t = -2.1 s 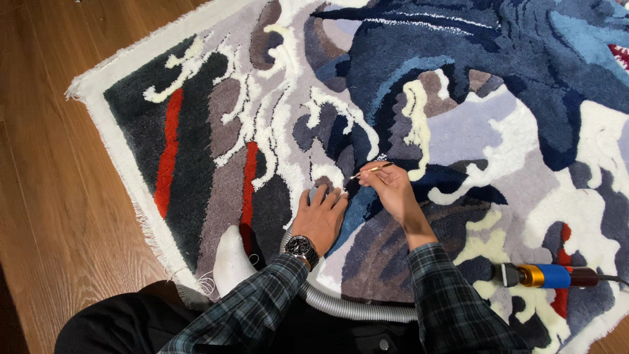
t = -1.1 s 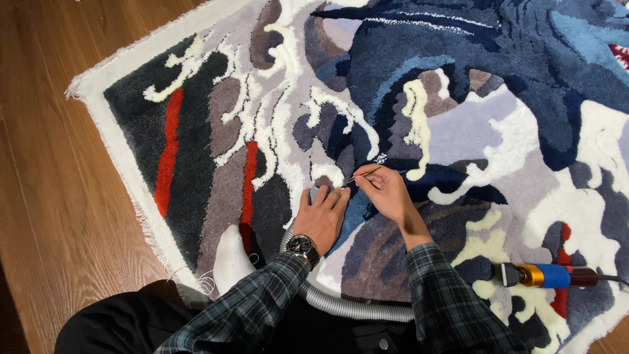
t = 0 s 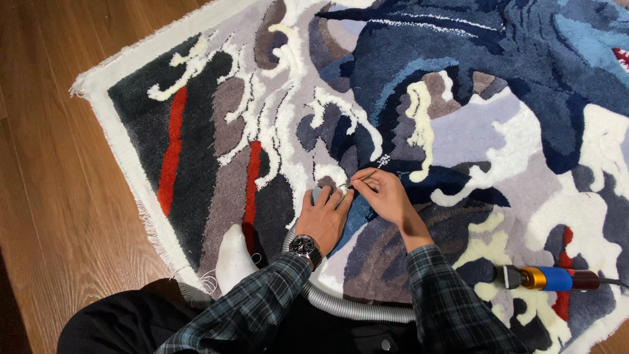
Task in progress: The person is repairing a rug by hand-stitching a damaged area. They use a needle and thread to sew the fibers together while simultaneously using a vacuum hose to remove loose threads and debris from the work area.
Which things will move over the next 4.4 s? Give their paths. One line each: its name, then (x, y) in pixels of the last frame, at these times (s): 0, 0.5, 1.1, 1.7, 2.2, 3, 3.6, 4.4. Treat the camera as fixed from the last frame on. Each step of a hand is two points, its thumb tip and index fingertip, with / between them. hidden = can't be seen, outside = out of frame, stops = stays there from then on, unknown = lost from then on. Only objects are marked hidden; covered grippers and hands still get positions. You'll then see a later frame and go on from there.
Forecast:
right hand: (356, 183)/(353, 177) (357, 177)/(356, 171) (365, 174)/(362, 169) (364, 174)/(361, 169) (357, 180)/(354, 176) (362, 177)/(360, 171) (362, 175)/(360, 170) (357, 179)/(356, 172)

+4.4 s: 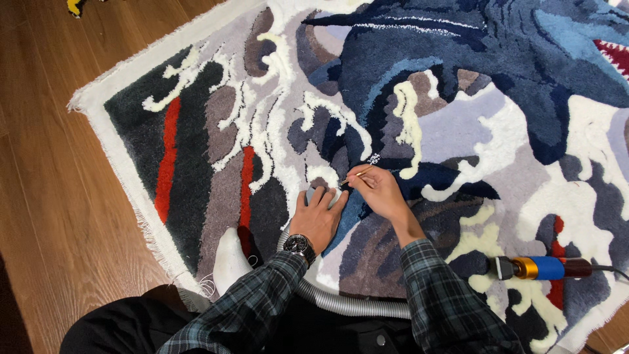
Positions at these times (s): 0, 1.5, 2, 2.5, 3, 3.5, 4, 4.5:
left hand: (338, 212)/(346, 193) (331, 189)/(326, 194) (335, 183)/(328, 186) (337, 186)/(328, 189) (334, 191)/(328, 188) stops
right hand: (350, 178)/(348, 172) (350, 179)/(348, 174) (351, 179)/(348, 175) (349, 182)/(347, 176) (359, 169)/(356, 165) (348, 182)/(345, 177) (349, 179)/(346, 176) (352, 177)/(350, 172)

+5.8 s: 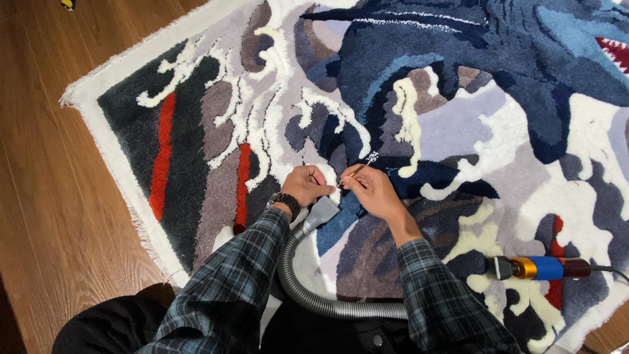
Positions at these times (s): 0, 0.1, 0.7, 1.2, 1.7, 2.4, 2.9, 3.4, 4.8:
thin black and gold needle tool: (353, 174) (358, 168) (354, 171) (350, 177) (353, 175) (351, 177) (355, 169) (358, 167) (376, 155)
grey ribbed vacuum hose with nozzle: (313, 302) (313, 302) (313, 302) (313, 302) (313, 302) (313, 302) (313, 302) (313, 302) (325, 277)
left hand: (330, 192)/(324, 187) (331, 192)/(324, 187) (331, 191)/(323, 187) (331, 191)/(324, 187) (330, 192)/(324, 187) (330, 191)/(324, 186) (330, 191)/(324, 186) (330, 191)/(324, 187) (297, 188)/(295, 175)
right hand: (345, 180)/(342, 174) (351, 173)/(347, 168) (348, 175)/(344, 171) (344, 179)/(340, 174) (344, 180)/(342, 174) (343, 180)/(340, 174) (348, 174)/(346, 168) (350, 170)/(347, 166) (368, 155)/(366, 152)

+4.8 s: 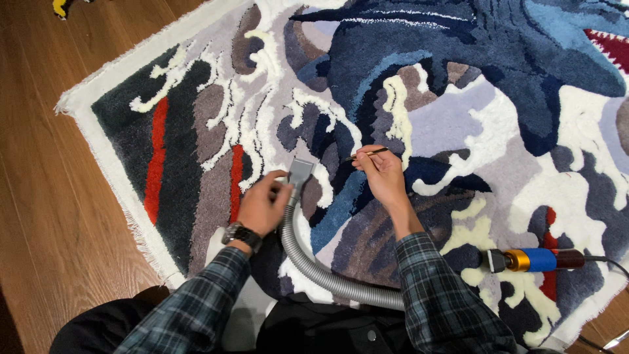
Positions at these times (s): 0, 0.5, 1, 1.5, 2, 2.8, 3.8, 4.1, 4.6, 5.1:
thin black and gold needle tool: (369, 154) (371, 158) (356, 183) (352, 185) (350, 186) (348, 184) (352, 180) (346, 184) (348, 182) (351, 181)
grey ribbed vacuum hose with nozzle: (320, 276) (314, 296) (324, 293) (318, 302) stops
left hand: (291, 188)/(288, 176) (318, 230)/(326, 206) (314, 214)/(328, 193) (321, 223)/(334, 196) (324, 225)/(329, 196) stops
right hand: (360, 155)/(358, 152) (362, 159)/(361, 156) (348, 187)/(346, 180) (346, 188)/(344, 183) (344, 188)/(341, 184) stops

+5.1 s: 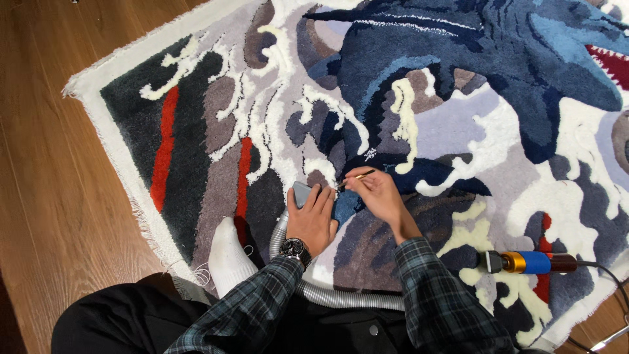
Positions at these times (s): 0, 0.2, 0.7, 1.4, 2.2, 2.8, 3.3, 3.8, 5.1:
left hand: (331, 220)/(334, 191) (332, 220)/(335, 191) (331, 220)/(334, 191) (331, 220)/(335, 191) (330, 220)/(334, 191) (331, 219)/(334, 191) (331, 207)/(328, 183) (339, 207)/(323, 178) (338, 207)/(327, 182)

